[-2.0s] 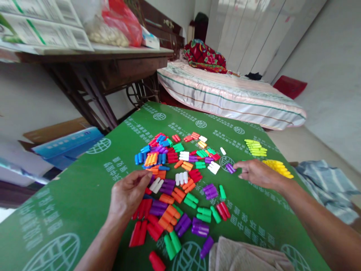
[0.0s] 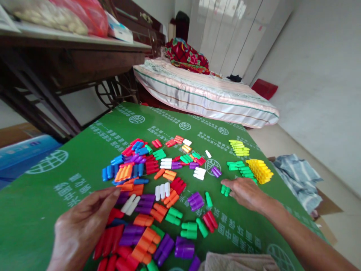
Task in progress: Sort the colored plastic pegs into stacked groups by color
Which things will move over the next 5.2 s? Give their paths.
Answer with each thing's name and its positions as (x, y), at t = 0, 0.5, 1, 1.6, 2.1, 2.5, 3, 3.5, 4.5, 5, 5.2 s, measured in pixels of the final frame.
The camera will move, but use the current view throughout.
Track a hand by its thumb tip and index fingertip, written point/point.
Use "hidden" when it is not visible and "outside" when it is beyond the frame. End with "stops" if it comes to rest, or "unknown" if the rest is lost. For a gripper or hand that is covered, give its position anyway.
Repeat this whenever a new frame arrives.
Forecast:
green peg block: (226, 190) (242, 162) (242, 163) (242, 163) (242, 163) stops
green peg block: (189, 230) (189, 230) (189, 230) (189, 230) (189, 230) (189, 230) (189, 230) (190, 230) (196, 231) (235, 193) (231, 193)
right hand: (234, 193)/(224, 187) (247, 167)/(240, 161) (250, 165)/(242, 161) (250, 164)/(239, 162) (249, 164)/(240, 160) (222, 206)/(217, 203) (201, 238)/(198, 232) (201, 240)/(198, 235) (201, 244)/(202, 236) (230, 193)/(238, 204) (232, 198)/(236, 204)

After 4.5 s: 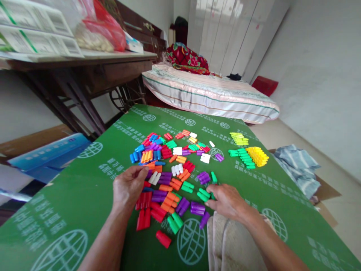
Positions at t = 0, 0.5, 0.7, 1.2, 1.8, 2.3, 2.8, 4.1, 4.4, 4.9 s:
green peg block: (204, 195) (234, 171) (231, 172) (229, 168) (232, 161) (234, 158) stops
right hand: (208, 203)/(209, 200) (230, 172)/(237, 181) (232, 176)/(236, 181) (228, 172)/(231, 178) (230, 165)/(232, 170) (232, 161)/(233, 166) (233, 161)/(235, 166) (185, 192)/(187, 188) (185, 191)/(186, 187) (185, 195)/(187, 190)

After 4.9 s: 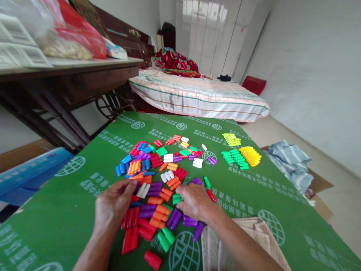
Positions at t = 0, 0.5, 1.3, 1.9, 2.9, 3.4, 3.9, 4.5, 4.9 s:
green peg block: (177, 199) (224, 173) (232, 167) (234, 165) (233, 166) (233, 166) (233, 166) hidden hidden
single green peg: (208, 206) (208, 206) (208, 206) (208, 206) (208, 206) (208, 207) (218, 189) (236, 176) (234, 169)
right hand: (178, 207)/(180, 201) (225, 178)/(222, 170) (232, 170)/(232, 166) (232, 168)/(233, 166) (216, 206)/(216, 208) (212, 214)/(207, 208) (216, 195)/(221, 202) (233, 175)/(236, 181) (231, 170)/(237, 176)

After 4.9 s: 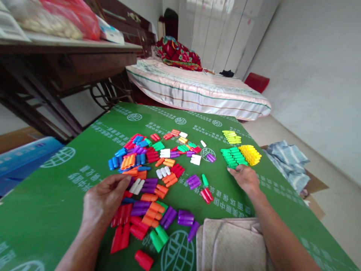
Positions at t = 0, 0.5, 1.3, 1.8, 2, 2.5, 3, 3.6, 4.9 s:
green peg block: (159, 238) (159, 238) (160, 242) (166, 236) (184, 211) (214, 192) (223, 188) (224, 193) (230, 155)
left hand: (130, 180)/(129, 178) (130, 179)/(130, 178) (136, 183)/(137, 182) (162, 211)/(162, 200) (160, 206)/(155, 203) (156, 200)/(153, 202) stops
right hand: (230, 168)/(235, 175) (232, 168)/(236, 176) (151, 256)/(164, 242) (167, 246)/(167, 236) (182, 217)/(183, 212) (214, 197)/(212, 191) (223, 183)/(229, 191) (232, 195)/(219, 188) (233, 158)/(229, 154)

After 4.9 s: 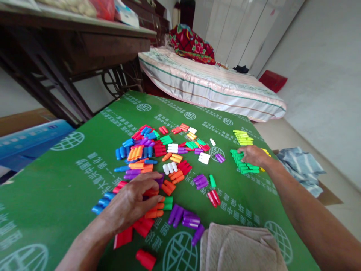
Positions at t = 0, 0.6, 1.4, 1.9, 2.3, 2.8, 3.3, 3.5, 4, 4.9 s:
green peg block: (168, 203) (168, 203) (168, 206) (205, 190) (228, 192) (229, 194) (244, 168) (246, 165) (244, 165) hidden
right hand: (243, 160)/(238, 155) (244, 160)/(240, 155) (168, 214)/(171, 208) (206, 197)/(208, 194) (229, 195)/(235, 205) (237, 200)/(226, 189) (247, 173)/(241, 166) (248, 167)/(243, 161) (247, 167)/(243, 160) (231, 180)/(227, 177)

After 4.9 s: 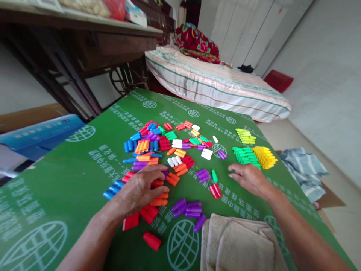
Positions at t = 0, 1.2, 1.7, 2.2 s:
single green peg: (214, 176) (248, 166) (247, 166) hidden
left hand: (168, 187)/(165, 186) (168, 187)/(164, 183) (168, 187)/(164, 184) (169, 183)/(164, 175)
right hand: (232, 175)/(228, 172) (253, 168)/(252, 167) (253, 167)/(251, 166) (217, 191)/(216, 190)

